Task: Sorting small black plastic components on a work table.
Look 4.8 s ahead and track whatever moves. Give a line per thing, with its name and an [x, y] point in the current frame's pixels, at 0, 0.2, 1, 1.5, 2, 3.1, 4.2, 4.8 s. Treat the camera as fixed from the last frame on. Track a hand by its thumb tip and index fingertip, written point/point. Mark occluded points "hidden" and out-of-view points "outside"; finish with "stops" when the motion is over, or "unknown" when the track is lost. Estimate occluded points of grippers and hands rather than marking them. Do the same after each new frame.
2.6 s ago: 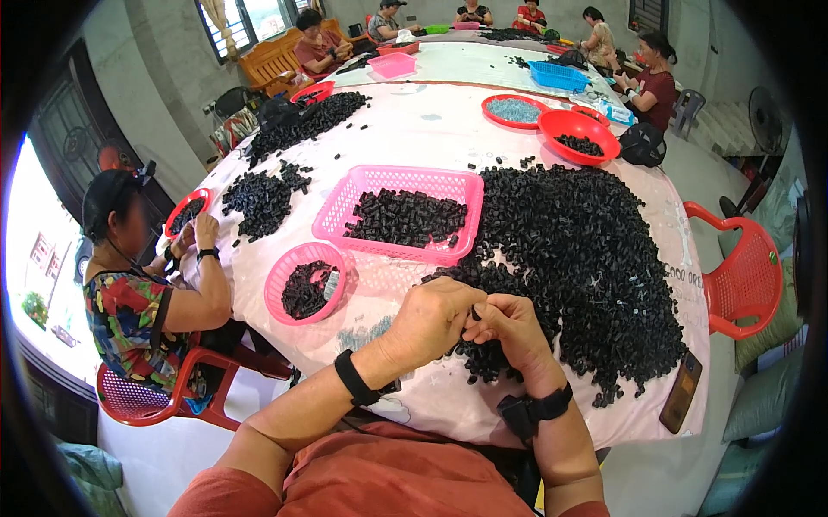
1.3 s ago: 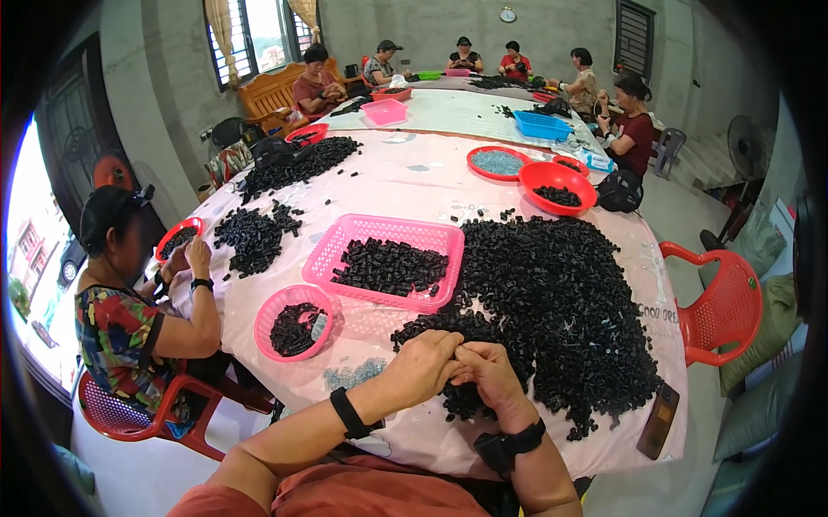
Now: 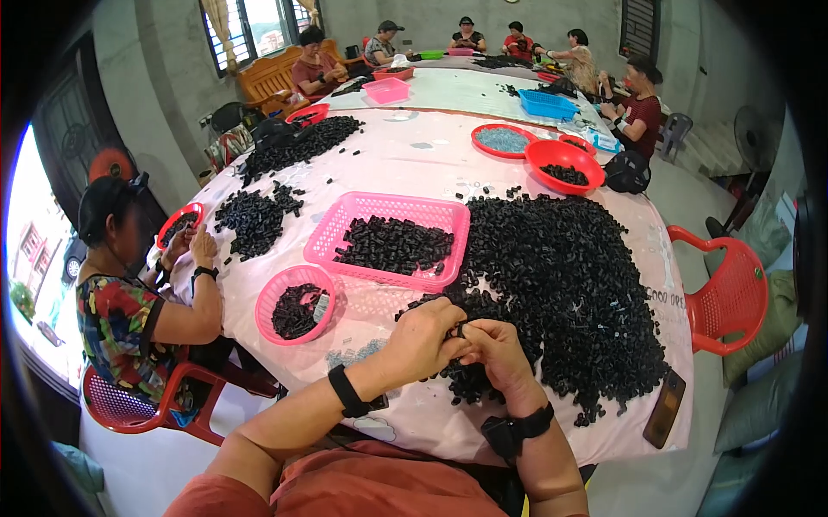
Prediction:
small black plastic component: [458, 331] [437, 253] hidden hidden hidden hidden hidden hidden
small black plastic component: hidden hidden hidden [448, 337] [461, 326] [459, 324] [448, 336] [450, 332]
left hand: [459, 338]/[459, 319] [439, 272]/[436, 250] [425, 349]/[432, 337] [440, 340]/[439, 335] [408, 363]/[416, 357] [399, 372]/[403, 368] [432, 333]/[436, 329] [443, 327]/[445, 327]
right hand: [467, 325]/[456, 328] [478, 313]/[464, 315] [475, 314]/[465, 312] [454, 338]/[446, 328] [463, 329]/[456, 317] [462, 328]/[455, 317] [453, 337]/[445, 330] [455, 335]/[447, 328]

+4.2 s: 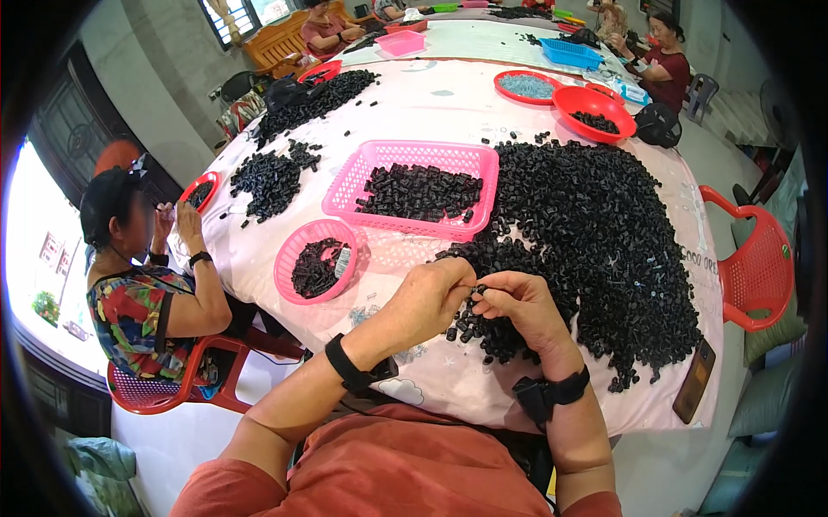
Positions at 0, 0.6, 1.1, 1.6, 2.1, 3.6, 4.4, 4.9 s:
left hand: [464, 287]/[468, 283] [475, 280]/[477, 280] [477, 280]/[474, 280] [477, 279]/[481, 276] [451, 319]/[457, 314] [482, 279]/[484, 272] [484, 295]/[484, 264] [494, 299]/[488, 267]

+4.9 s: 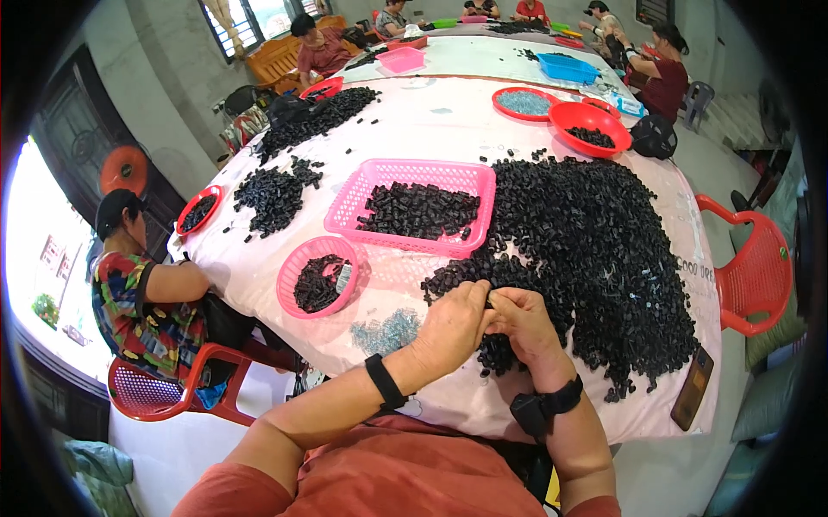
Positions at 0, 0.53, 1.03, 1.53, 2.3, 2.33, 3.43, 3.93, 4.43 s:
left hand: [491, 314]/[486, 282] [492, 316]/[491, 284] [496, 312]/[493, 284] [487, 315]/[486, 285] [477, 298]/[484, 283] [477, 297]/[484, 283] [485, 312]/[484, 279] [491, 309]/[494, 287] [488, 305]/[489, 285]

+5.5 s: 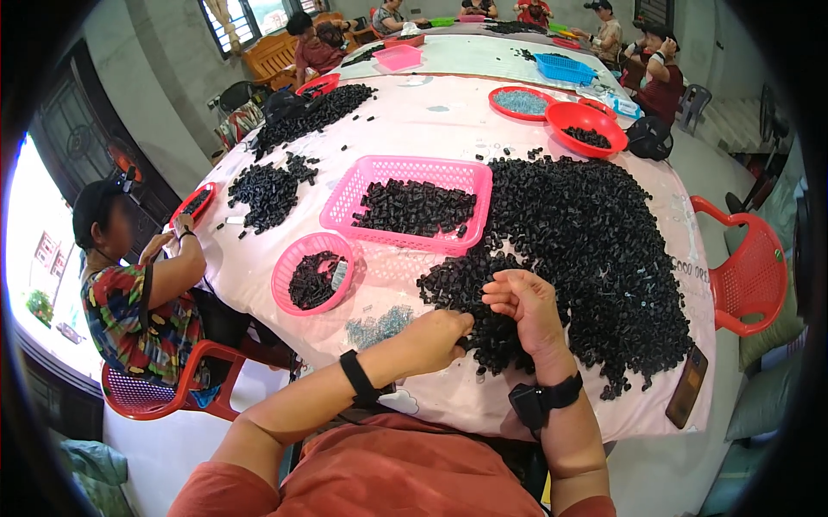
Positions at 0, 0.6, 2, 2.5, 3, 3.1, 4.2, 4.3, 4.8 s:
left hand: [461, 351]/[463, 331] [481, 390]/[495, 386] [504, 415]/[509, 414] [526, 359]/[541, 345] [517, 326]/[537, 297] [511, 320]/[529, 294] [482, 318]/[496, 290] [479, 316]/[492, 290] [450, 336]/[459, 322]
right hand: [510, 274]/[495, 277] [568, 254]/[539, 252] [608, 254]/[577, 243] [602, 259]/[572, 248] [593, 258]/[560, 247] [588, 258]/[553, 247] [533, 266]/[509, 257] [534, 267]/[510, 256] [508, 282]/[482, 271]

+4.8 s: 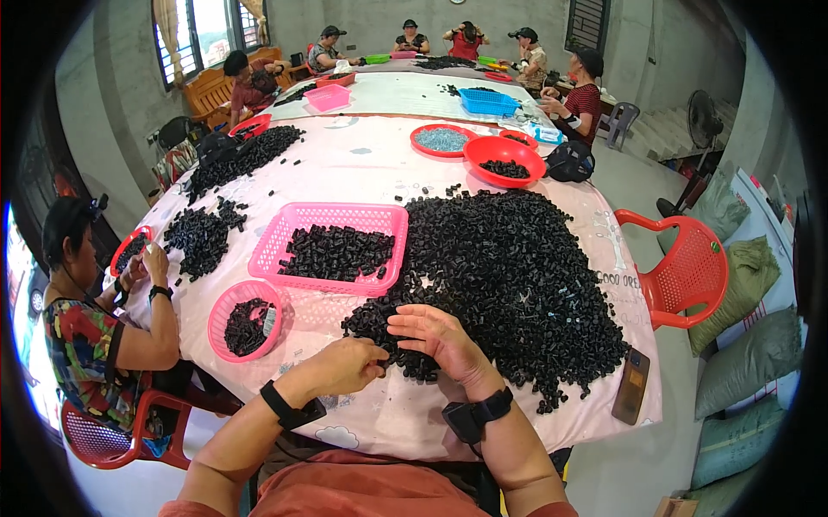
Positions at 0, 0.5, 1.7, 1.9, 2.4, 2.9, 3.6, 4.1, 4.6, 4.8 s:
left hand: [379, 373]/[386, 359] [374, 351]/[383, 326] [408, 376]/[425, 354] [400, 375]/[415, 355] [415, 380]/[431, 360] [389, 369]/[402, 342] [385, 377]/[389, 358] [374, 361]/[384, 344] [398, 346]/[407, 337] [398, 346]/[404, 340]
right hand: [425, 319]/[402, 310] [429, 311]/[408, 303] [442, 302]/[420, 294] [441, 300]/[420, 294] [441, 301]/[422, 295] [449, 297]/[427, 293] [419, 323]/[404, 318] [426, 312]/[413, 308] [439, 302]/[423, 300] [436, 304]/[422, 299]

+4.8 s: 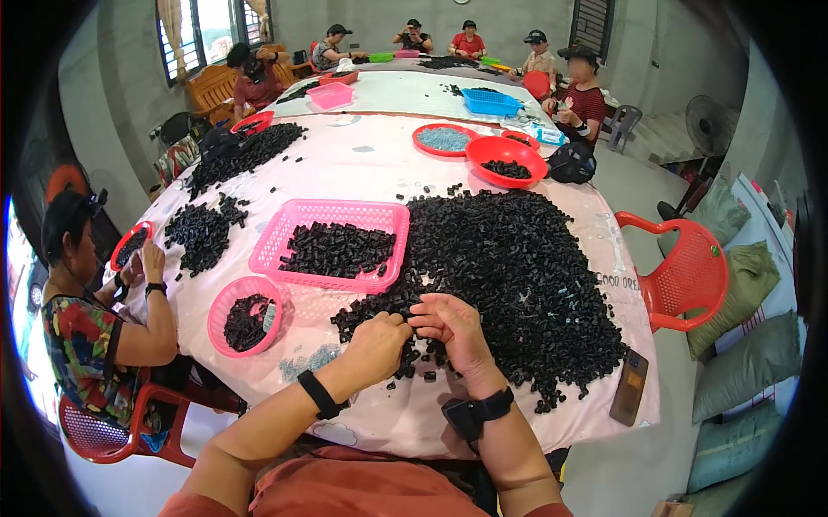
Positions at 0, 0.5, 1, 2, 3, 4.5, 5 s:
small black plastic component: hidden hidden [402, 327] [415, 323] [411, 324] [425, 313] [427, 308]
left hand: [398, 343]/[405, 336] [394, 343]/[401, 338] [398, 331]/[403, 322] [386, 371]/[393, 358] [377, 357]/[383, 337] [425, 395]/[436, 383] [431, 360]/[429, 356]
right hand: [437, 300]/[424, 296] [435, 304]/[421, 299] [406, 329]/[402, 317] [418, 316]/[407, 310] [414, 323]/[406, 318] [429, 312]/[423, 305] [433, 311]/[430, 300]

